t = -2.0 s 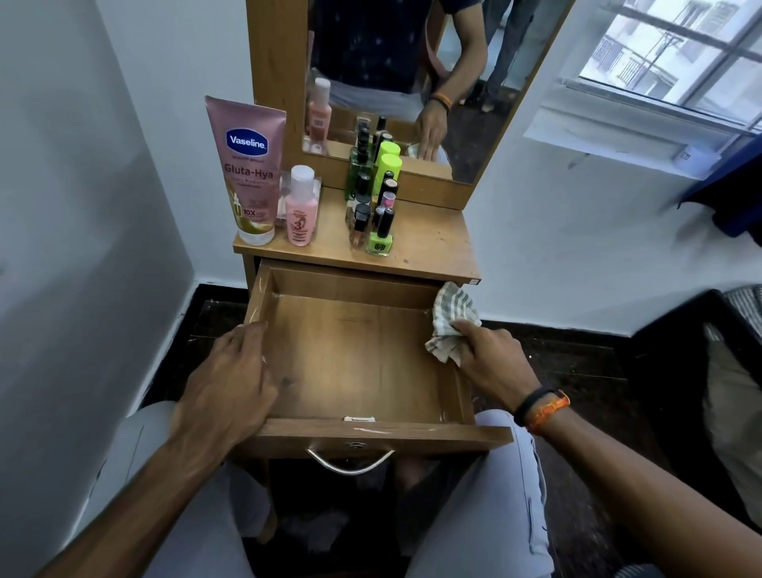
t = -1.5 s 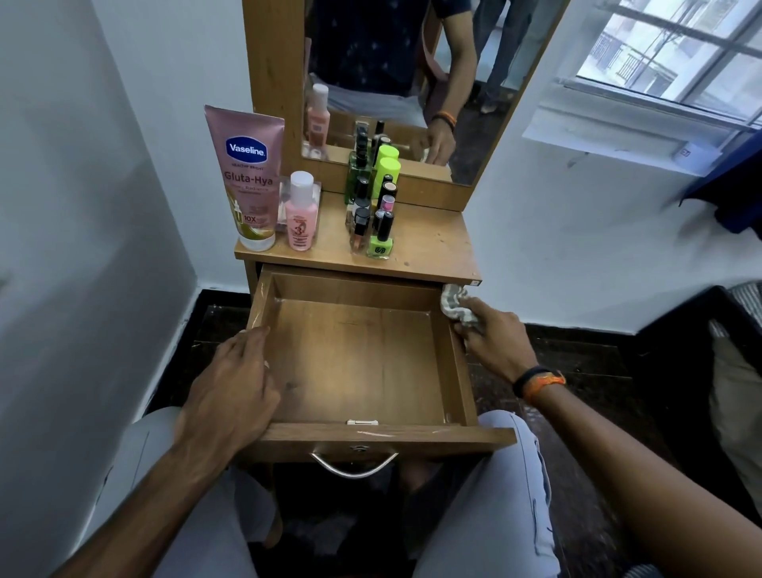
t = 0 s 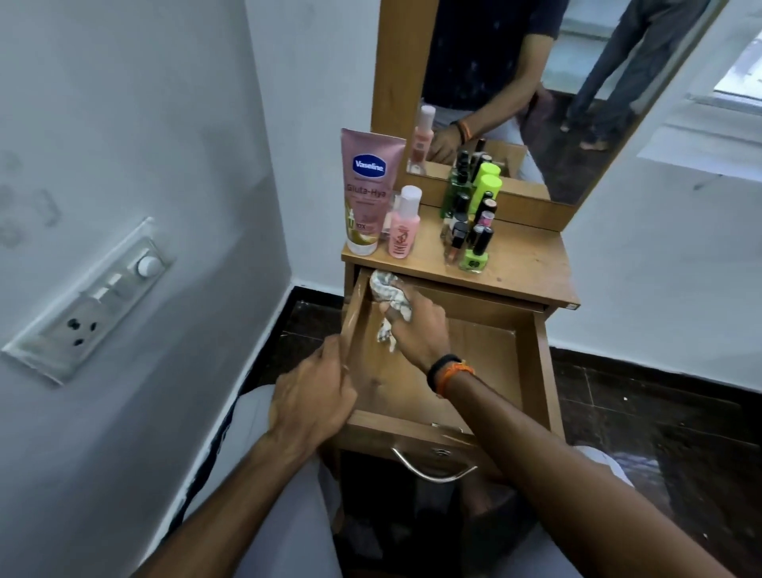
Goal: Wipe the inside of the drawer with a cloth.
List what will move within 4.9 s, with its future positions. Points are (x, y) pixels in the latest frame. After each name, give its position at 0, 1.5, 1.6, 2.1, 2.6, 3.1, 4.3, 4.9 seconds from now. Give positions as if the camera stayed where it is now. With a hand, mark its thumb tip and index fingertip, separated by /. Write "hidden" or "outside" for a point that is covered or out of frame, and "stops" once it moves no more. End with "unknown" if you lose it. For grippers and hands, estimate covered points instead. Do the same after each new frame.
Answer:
green and white checked cloth: (389, 303) (339, 337) (352, 306) (349, 362) (342, 393) (444, 434) (444, 436) (616, 477)
left hand: (344, 363)/(342, 336) (279, 313)/(319, 320) (286, 314)/(320, 319) (292, 310)/(318, 311) (280, 307)/(324, 319) (319, 313)/(345, 310) (356, 344)/(357, 323) (357, 346)/(356, 327)
right hand: (385, 304)/(392, 280) (329, 349)/(337, 324) (344, 309)/(355, 285) (344, 378)/(333, 347) (347, 401)/(316, 367) (454, 477)/(434, 427) (447, 455)/(422, 424) (636, 495)/(592, 445)

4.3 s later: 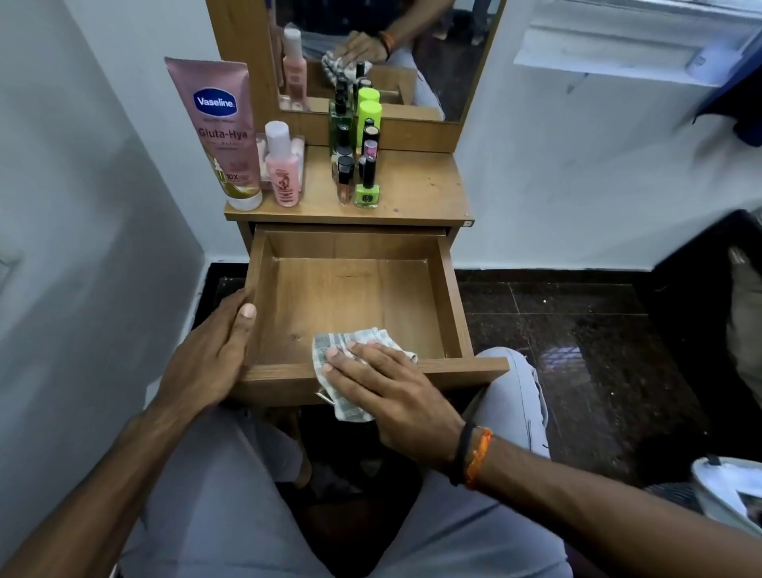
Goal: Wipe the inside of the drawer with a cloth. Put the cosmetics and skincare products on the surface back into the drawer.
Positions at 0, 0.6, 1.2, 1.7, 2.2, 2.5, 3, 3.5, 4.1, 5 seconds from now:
green and white checked cloth: (354, 369) (512, 365) (461, 281) (443, 279) (424, 253) (445, 239) (445, 184) (429, 161) (435, 162) (435, 162)
left hand: (248, 302)/(253, 282) (248, 304)/(253, 286) (375, 270)/(380, 277) (409, 271)/(401, 257) (395, 230)/(420, 230) (423, 210)/(439, 212) (428, 193)/(433, 159) (434, 205)/(431, 165) (395, 191)/(394, 193) (360, 169)/(340, 159)
right hand: (362, 386)/(333, 363) (531, 375)/(490, 343) (495, 242)/(429, 258) (451, 274)/(431, 260) (455, 269)/(459, 220) (455, 241)/(478, 199) (455, 190)/(458, 169) (443, 177)/(445, 163) (424, 173)/(419, 166) (361, 163)/(372, 150)

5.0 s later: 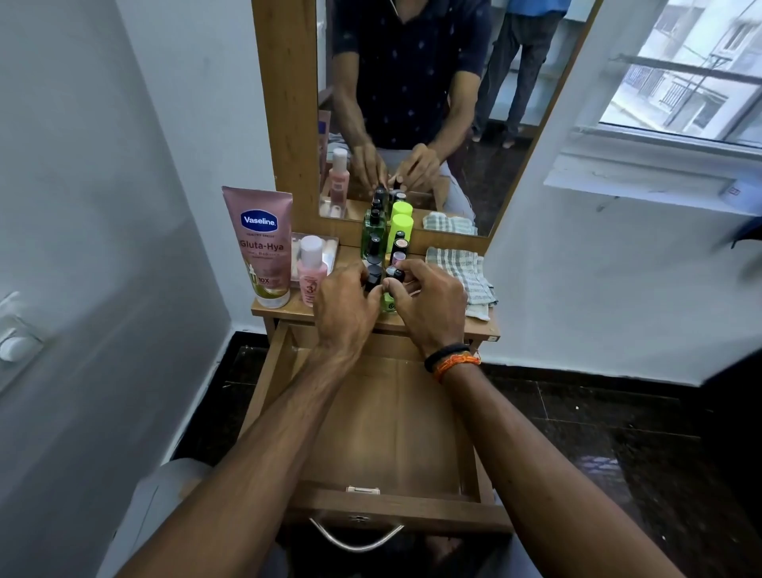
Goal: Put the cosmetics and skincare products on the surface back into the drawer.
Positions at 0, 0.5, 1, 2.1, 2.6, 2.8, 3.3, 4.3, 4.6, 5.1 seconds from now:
lime green nail polish: (389, 293) (431, 325) (439, 369) (441, 364) stops
brown nail polish with black cap: (370, 286) (382, 305) (407, 362) (422, 359) stops
lipstick with shiny silver cap: (396, 281) (396, 281) (396, 281) (396, 281) (396, 281) (396, 281) (396, 281) (394, 292) (393, 294) (410, 289)
left hand: (385, 281)/(368, 269) (393, 307)/(384, 295) (414, 371)/(414, 355) (423, 360)/(426, 352) (422, 361)/(423, 349) (424, 361)/(424, 350) (404, 367)/(406, 358) (383, 288)/(376, 263) (384, 283)/(378, 269) (389, 282)/(378, 267)
right hand: (387, 276)/(400, 264) (435, 307)/(450, 298) (444, 360)/(452, 343) (445, 350)/(452, 343) (446, 350)/(454, 342) (447, 351)/(455, 341) (462, 360)/(468, 350) (391, 288)/(392, 262) (392, 285)/(398, 265) (401, 287)/(411, 268)

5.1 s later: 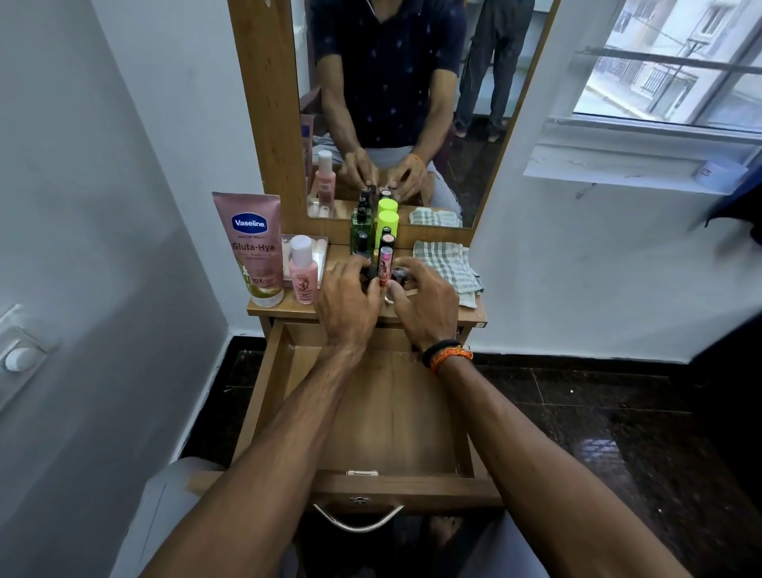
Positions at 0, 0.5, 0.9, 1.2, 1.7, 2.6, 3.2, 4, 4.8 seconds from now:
lipstick with shiny silver cap: (398, 281) (440, 323) (443, 358) stops
dark glass nail polish with black cap: (368, 277) (381, 296) (408, 350) (415, 355) stops
left hand: (377, 276)/(367, 262) (390, 300)/(381, 283) (415, 362)/(406, 343) (421, 367)/(410, 345) (423, 368)/(419, 348) (421, 363)/(418, 347) (420, 347)/(410, 342) (371, 269)/(357, 245) (375, 270)/(366, 256)
right hand: (389, 280)/(398, 261) (434, 323)/(445, 304) (437, 365)/(445, 343) (436, 369)/(446, 352) (437, 368)/(447, 352) (433, 362)/(443, 344) (441, 347)/(448, 343) (386, 256)/(393, 241) (392, 255)/(400, 238)

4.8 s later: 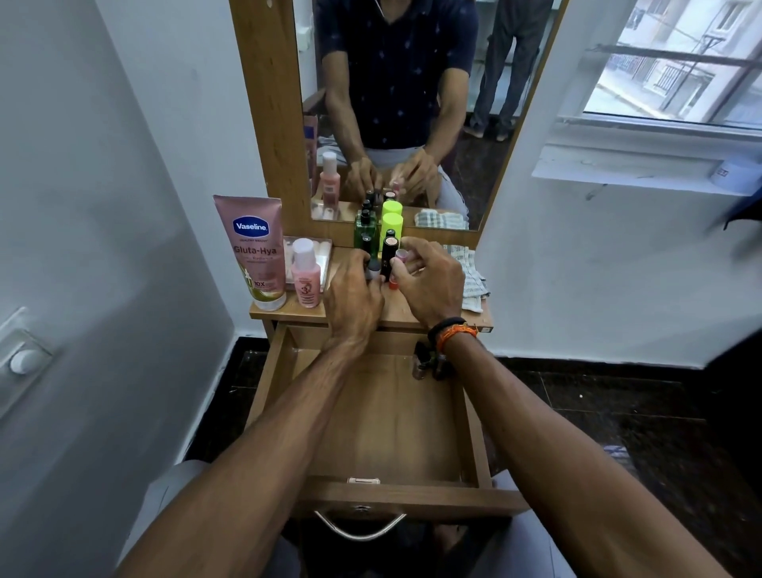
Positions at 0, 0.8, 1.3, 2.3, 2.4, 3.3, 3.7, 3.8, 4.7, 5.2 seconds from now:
pink and red lip balm tube: (394, 273) (450, 380) (449, 378) stops
small clear bottle with grey cap: (373, 269) (412, 360) (426, 374) (431, 378) stops
black cosmetic tube with pink top label: (389, 251) (389, 251) (389, 251) (389, 251) (389, 251) (389, 251) (389, 251) (389, 260) (406, 265) (452, 359)
beige nail polish with black cap: hidden (365, 263) (365, 263) (365, 263) (365, 263) (365, 263) (365, 263) (367, 254) (376, 259) (409, 352)
left hand: (378, 274)/(369, 259) (427, 372)/(416, 353) (436, 381)/(427, 368) (444, 379)/(422, 370) (445, 381)/(422, 370) (393, 301)/(391, 301) (377, 265)/(369, 238) (376, 261)/(367, 235) (381, 260)/(377, 244) (419, 340)/(412, 327)
right hand: (396, 258)/(405, 241) (453, 374)/(456, 361) (448, 376)/(452, 361) (443, 377)/(448, 357) (443, 377)/(448, 357) (430, 305)/(434, 300) (397, 253)/(401, 233) (391, 250)/(397, 231) (406, 254)/(417, 238) (451, 345)/(458, 324)

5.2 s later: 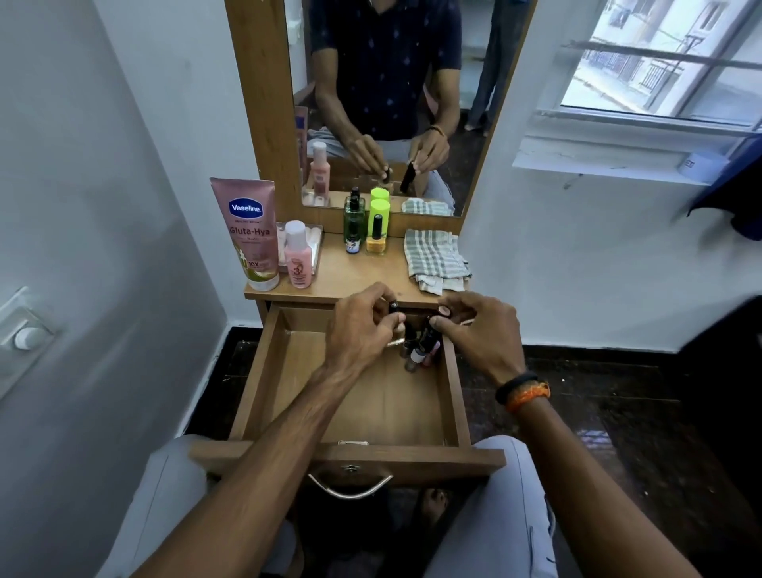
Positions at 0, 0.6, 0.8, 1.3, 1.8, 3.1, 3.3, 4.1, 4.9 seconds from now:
black cosmetic tube with pink top label: (433, 329) (433, 367) (434, 365) (432, 365) (431, 366) (431, 366) (431, 366) (431, 366) hidden
beige nail polish with black cap: (395, 328) (412, 367) (412, 366) (415, 364) (410, 367) (410, 367) (410, 367) (410, 367) hidden
orange nail polish with black cap: (376, 238) (376, 238) (376, 238) (376, 238) (376, 238) (378, 229) (380, 230) (397, 280) (429, 378)
dark blue nail polish with white label: (352, 238) (352, 238) (352, 238) (352, 238) (352, 238) hidden hidden (358, 264) (396, 375)
left hand: (404, 314)/(397, 303) (420, 365)/(416, 351) (418, 365)/(415, 352) (420, 369)/(415, 351) (397, 313)/(391, 308) (362, 231)/(356, 215) (366, 232)/(363, 217) (370, 263)/(365, 257) (410, 367)/(405, 353)
right hand: (434, 319)/(440, 300) (435, 361)/(435, 345) (434, 359)/(433, 344) (433, 364)/(436, 342) (424, 313)/(430, 308) (378, 225)/(382, 217) (382, 229)/(383, 221) (404, 267)/(410, 260) (431, 361)/(434, 349)

